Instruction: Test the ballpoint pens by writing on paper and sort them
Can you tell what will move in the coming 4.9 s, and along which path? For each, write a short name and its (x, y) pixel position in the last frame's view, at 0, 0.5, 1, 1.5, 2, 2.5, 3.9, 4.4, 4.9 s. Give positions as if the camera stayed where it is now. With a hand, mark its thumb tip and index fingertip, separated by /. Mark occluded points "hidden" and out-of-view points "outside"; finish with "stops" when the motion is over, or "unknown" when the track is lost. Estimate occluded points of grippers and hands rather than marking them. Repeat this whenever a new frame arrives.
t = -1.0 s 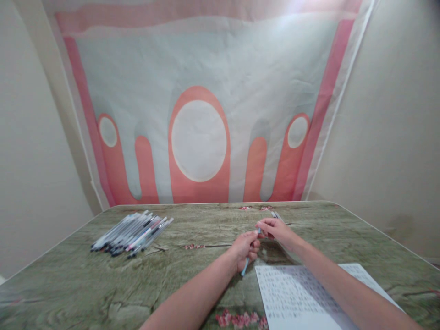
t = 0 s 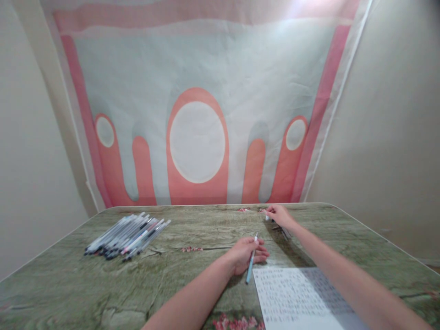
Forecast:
light blue pen: (252, 260) (252, 260) (249, 251) (247, 245) stops
left hand: (260, 241)/(262, 244) (262, 242)/(264, 246) (249, 230)/(254, 230) (251, 229)/(251, 233) stops
right hand: (266, 213)/(267, 214) (267, 213)/(266, 213) (261, 219)/(259, 222) (248, 219)/(249, 225) (251, 217)/(248, 222) (250, 219)/(249, 224) (256, 213)/(254, 215) (271, 218)/(274, 220) (270, 224)/(276, 225)

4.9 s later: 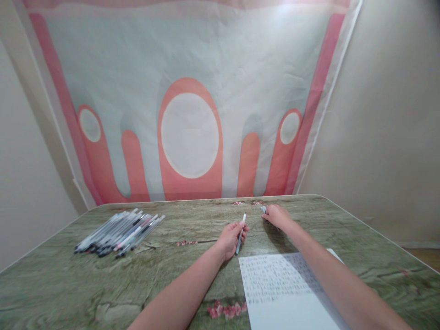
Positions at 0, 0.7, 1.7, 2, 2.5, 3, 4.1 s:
light blue pen: (241, 235) (241, 235) (243, 238) (243, 238) (240, 232) (237, 227) (253, 216)
left hand: (244, 222)/(246, 227) (244, 222)/(246, 227) (248, 226)/(249, 233) (247, 225)/(248, 230) (239, 220)/(241, 222) (234, 216)/(237, 216) (233, 216)/(232, 218)
right hand: (263, 216)/(268, 217) (247, 214)/(246, 217) (260, 206)/(263, 207) (260, 209)/(262, 209) (260, 217)/(265, 217) (258, 214)/(263, 216) (255, 218)/(254, 217)

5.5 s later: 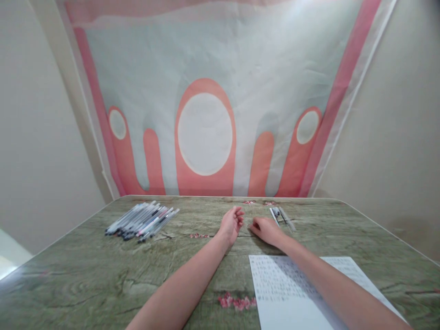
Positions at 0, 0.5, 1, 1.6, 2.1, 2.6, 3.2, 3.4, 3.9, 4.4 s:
clear pen with black end: (159, 225) (159, 225) (170, 219) (227, 223) (251, 234) stops
left hand: (236, 208)/(240, 209) (208, 212)/(209, 212) (176, 215)/(173, 213) (232, 210)/(232, 215) (257, 216)/(260, 223) (258, 216)/(260, 224) (257, 216)/(260, 223) (258, 215)/(261, 222) (257, 216)/(259, 226) (257, 217)/(261, 226)
right hand: (252, 226)/(257, 229) (250, 226)/(255, 230) (251, 225)/(255, 229) (252, 220)/(255, 225) (258, 212)/(257, 220) (257, 213)/(258, 222) stops

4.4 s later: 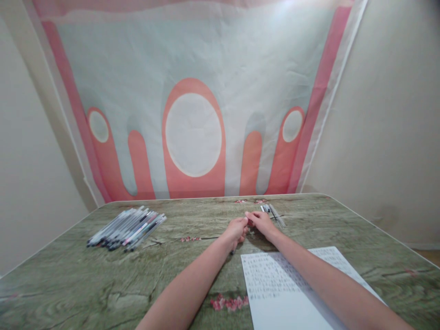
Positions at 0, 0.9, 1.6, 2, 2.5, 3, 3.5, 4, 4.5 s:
clear pen with black end: (240, 235) (242, 235) (242, 241) (241, 242) (241, 242) (242, 242) (240, 232) (226, 218) (227, 213)
left hand: (248, 216)/(252, 225) (256, 223)/(254, 231) (260, 234)/(258, 239) (259, 233)/(257, 238) (257, 232)/(257, 237) (255, 227)/(256, 231) (245, 216)/(249, 218) (221, 205)/(224, 202) (219, 203)/(221, 200)
right hand: (248, 213)/(250, 223) (250, 209)/(249, 218) (261, 200)/(263, 201) (255, 204)/(257, 206) (261, 207)/(258, 204) (262, 211)/(257, 204) (248, 214)/(247, 217) (233, 231)/(236, 238) (235, 227)/(236, 232)

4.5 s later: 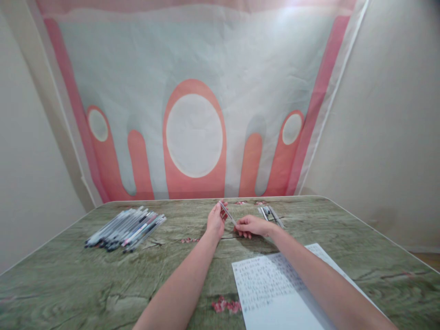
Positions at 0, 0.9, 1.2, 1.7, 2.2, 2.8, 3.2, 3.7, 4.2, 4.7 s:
clear pen with black end: (228, 214) (229, 212) (229, 213) (228, 214) (228, 214) (228, 214) (228, 214) (228, 215) (227, 215) (212, 214)
left hand: (219, 204)/(222, 201) (217, 206)/(217, 205) (217, 206)/(217, 206) (216, 206)/(216, 206) (216, 206)/(216, 206) (216, 206)/(216, 207) (217, 206)/(216, 207) (217, 206)/(216, 207) (216, 206)/(215, 207) (203, 206)/(204, 207)
right hand: (236, 228)/(236, 233) (239, 216)/(239, 223) (239, 214)/(238, 223) (238, 218)/(239, 224) (237, 217)/(239, 223) (237, 218)/(239, 225) (237, 218)/(238, 225) (237, 220)/(239, 226) (238, 223)/(238, 225) (260, 236)/(264, 237)

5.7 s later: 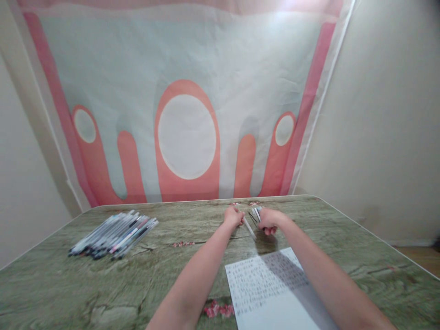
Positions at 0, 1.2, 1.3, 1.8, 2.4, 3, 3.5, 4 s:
gray pen with black end: hidden hidden hidden hidden hidden (126, 245) (126, 245) (144, 234)
left hand: (245, 213)/(241, 210) (251, 217)/(251, 213) (250, 218)/(251, 214) (253, 223)/(251, 217) (244, 227)/(245, 220) (205, 228)/(207, 223) (156, 228)/(153, 227) (159, 226)/(153, 228)
right hand: (262, 230)/(261, 228) (259, 211)/(255, 211) (259, 212)/(255, 211) (259, 212)/(256, 213) (251, 215)/(248, 215) (240, 221)/(240, 223) (233, 230)/(232, 232) (233, 229)/(231, 230)

